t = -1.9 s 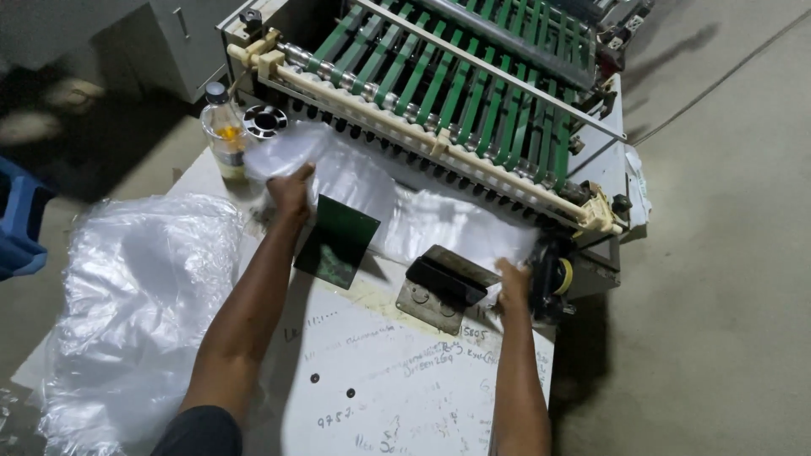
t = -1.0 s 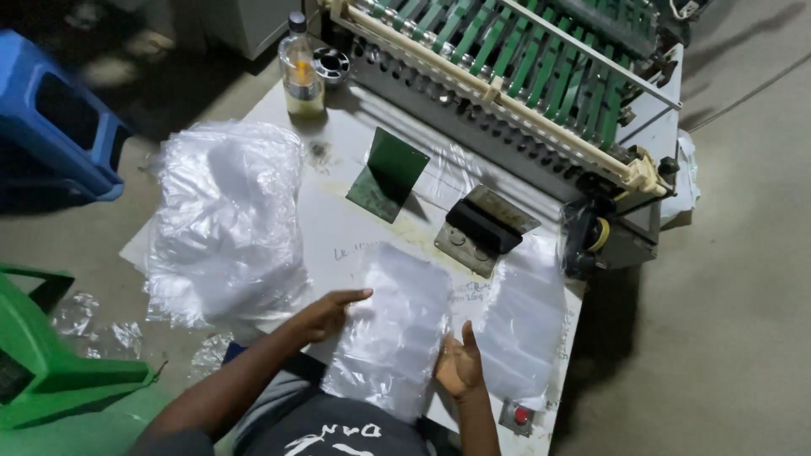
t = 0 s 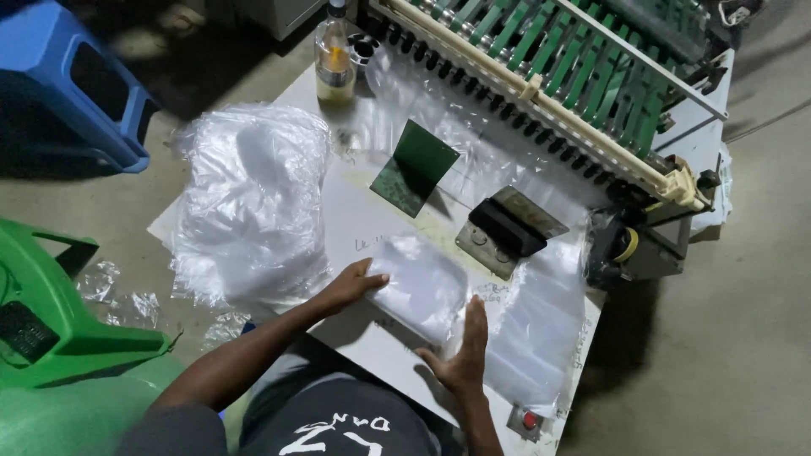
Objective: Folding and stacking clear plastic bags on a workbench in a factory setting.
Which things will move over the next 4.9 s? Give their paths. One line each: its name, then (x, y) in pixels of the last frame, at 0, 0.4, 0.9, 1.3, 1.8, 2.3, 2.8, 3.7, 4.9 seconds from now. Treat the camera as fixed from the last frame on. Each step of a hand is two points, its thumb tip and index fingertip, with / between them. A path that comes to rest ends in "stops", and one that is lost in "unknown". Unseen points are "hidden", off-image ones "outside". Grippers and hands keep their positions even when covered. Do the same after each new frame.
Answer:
stack of clear plastic bags: (418, 288) (430, 286) (418, 298) (416, 323) (558, 340) (450, 332) (457, 309) (462, 293) (433, 294)
single clear plastic bag: hidden hidden hidden (260, 223) (427, 297) (437, 279) (430, 302) (460, 289) (439, 295)
left hand: (389, 276)/(390, 274) (403, 274)/(386, 266) (369, 264)/(363, 234) (270, 231)/(264, 235) (414, 266)/(438, 276) (407, 273)/(403, 279) (418, 297)/(415, 294) (460, 331)/(464, 326) (422, 290)/(422, 257)
right hand: (414, 350)/(470, 306) (433, 304)/(435, 298) (443, 301)/(435, 292) (415, 329)/(422, 314) (518, 359)/(523, 338) (459, 362)/(454, 330) (462, 312)/(452, 303) (477, 318)/(476, 311) (487, 277)/(496, 270)

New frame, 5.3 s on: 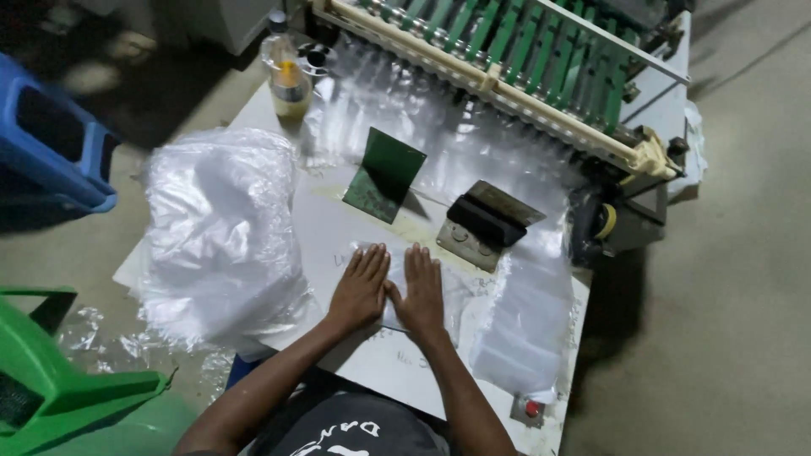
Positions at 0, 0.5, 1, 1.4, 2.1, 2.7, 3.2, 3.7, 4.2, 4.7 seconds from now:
stack of clear plastic bags: (403, 289) (406, 292) (398, 287) (398, 287) (398, 287) (389, 286) (399, 293) (400, 295) (387, 334) (450, 338)
stack of clear plastic bags: (526, 317) (533, 316) (496, 355) (445, 428) (380, 383) (381, 303) (391, 297) (390, 296) (350, 365) (447, 345)
single clear plastic bag: hidden hidden hidden hidden hidden hidden hidden hidden (232, 260) (396, 298)
left hand: (387, 285)/(389, 256) (384, 291)/(381, 265) (476, 344)/(487, 316) (398, 382)/(401, 419) (340, 320)/(389, 354) (364, 289)/(346, 249) (391, 282)/(382, 249) (389, 288)/(353, 243) (244, 276)/(229, 278) (366, 297)/(374, 290)
right hand: (379, 285)/(407, 252) (579, 287)/(581, 287) (516, 398)/(519, 369) (438, 407)/(400, 377) (410, 371)/(412, 354) (407, 301)/(439, 274) (404, 288)/(438, 267) (405, 302)/(416, 281) (401, 356)/(384, 327) (464, 344)/(474, 334)

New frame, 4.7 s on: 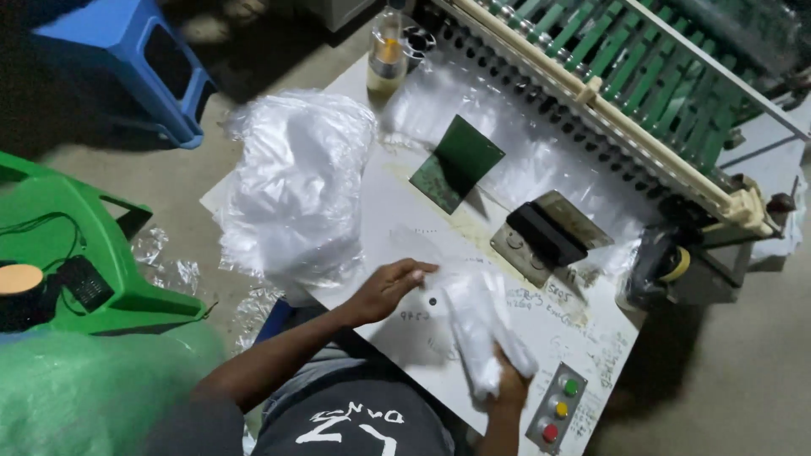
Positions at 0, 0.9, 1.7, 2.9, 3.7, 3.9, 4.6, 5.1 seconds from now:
stack of clear plastic bags: (482, 336) (490, 332) (442, 303) (478, 265) (456, 298) (450, 303) (425, 342) (426, 348)
stack of clear plastic bags: (489, 332) (491, 332) (450, 299) (478, 265) (456, 298) (450, 303) (425, 342) (424, 348)
single clear plastic bag: (444, 279) (448, 296) (427, 290) (478, 270) (461, 298) (452, 303) (425, 339) (425, 346)
left hand: (416, 270)/(424, 266) (411, 274)/(415, 270) (421, 293)/(414, 296) (472, 362)/(483, 354) (431, 294)/(443, 267) (433, 300)/(439, 273) (450, 303)/(454, 285) (446, 308)/(434, 301)
right hand: (494, 346)/(506, 339) (496, 364)/(500, 333) (442, 334)/(449, 307) (496, 312)/(502, 298) (400, 288)/(428, 250) (465, 287)/(494, 272) (471, 308)/(473, 301) (465, 319)/(462, 325)

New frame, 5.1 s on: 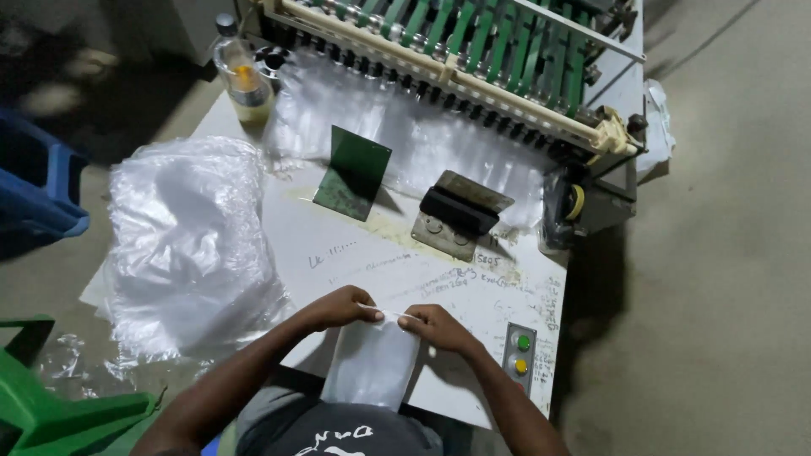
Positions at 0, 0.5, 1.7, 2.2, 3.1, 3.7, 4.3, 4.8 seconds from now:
stack of clear plastic bags: (374, 361) (375, 279) (410, 347) (670, 448) hidden hidden hidden hidden
stack of clear plastic bags: (374, 361) (375, 279) (410, 347) (670, 448) hidden hidden hidden hidden
single clear plastic bag: (374, 358) (375, 279) (410, 347) (670, 448) hidden hidden hidden hidden
stack of clear plastic bags: hidden hidden hidden hidden (311, 125) (311, 125) (337, 104) (329, 105)
stack of clear plastic bags: hidden hidden hidden hidden (462, 169) (462, 169) (473, 163) (481, 166)
left hand: (383, 315)/(371, 311) (369, 299)/(370, 292) (410, 301)/(406, 301) (400, 311)/(398, 304) (339, 282)/(347, 288) (264, 137)/(283, 162) (273, 90)/(295, 133) (322, 100)/(304, 104)
right hand: (404, 318)/(405, 325) (581, 218)/(573, 224) (411, 342)/(415, 325) outside (379, 286)/(379, 286) (381, 285)/(379, 282) (534, 194)/(534, 208) (507, 198)/(519, 198)

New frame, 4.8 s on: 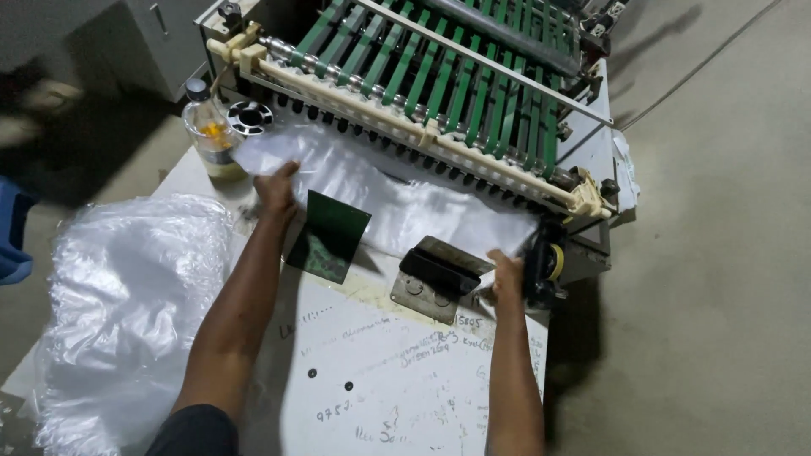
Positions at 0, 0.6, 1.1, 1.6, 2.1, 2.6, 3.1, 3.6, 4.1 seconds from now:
stack of clear plastic bags: (310, 165) (340, 334) (344, 405) (345, 377) (341, 376) (355, 380) (351, 397) (484, 358) (384, 408)
stack of clear plastic bags: (463, 222) (484, 378) stops
single clear plastic bag: hidden hidden hidden hidden hidden hidden (150, 355) (333, 392) (361, 374)
left hand: (304, 159)/(285, 161) (331, 343)/(329, 314) (334, 364)/(327, 368) (333, 380)/(328, 369) (322, 352)/(322, 340) (340, 365)/(340, 354) (162, 359)/(144, 360) (339, 358)/(350, 371) (332, 385)/(329, 371)
right hand: (488, 254)/(500, 252) (427, 417)/(438, 368) (409, 363)/(398, 393) (374, 405)/(366, 382) (349, 409)/(355, 370) (370, 408)/(367, 394) (366, 414)/(352, 375) (472, 404)/(479, 387) (394, 431)/(391, 397)

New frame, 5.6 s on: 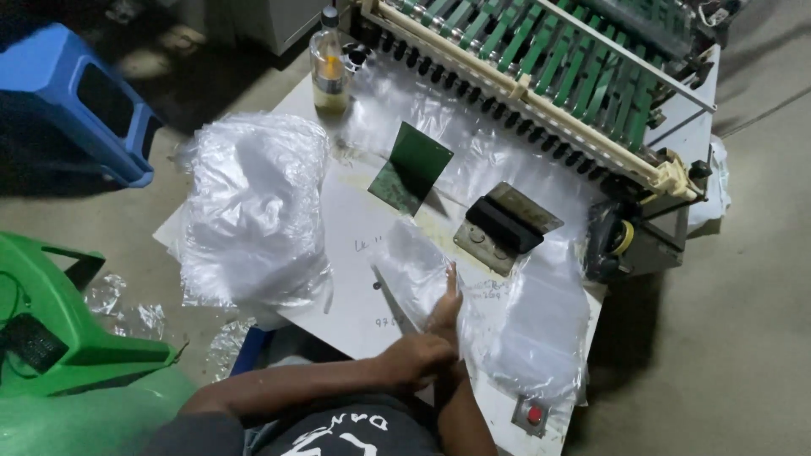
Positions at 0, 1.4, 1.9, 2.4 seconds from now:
stack of clear plastic bags: (418, 279) (399, 266) (388, 274) (388, 274)
stack of clear plastic bags: (542, 323) (547, 322) (542, 299) (394, 424)
single clear plastic bag: (422, 282) (410, 270) (398, 276) (398, 276)
left hand: (448, 363)/(450, 360) (378, 264)/(377, 242) (462, 336)/(446, 261) (392, 378)/(405, 394)
right hand: (465, 286)/(456, 265) (602, 306)/(608, 308) (529, 343)/(557, 327) (436, 412)/(414, 357)

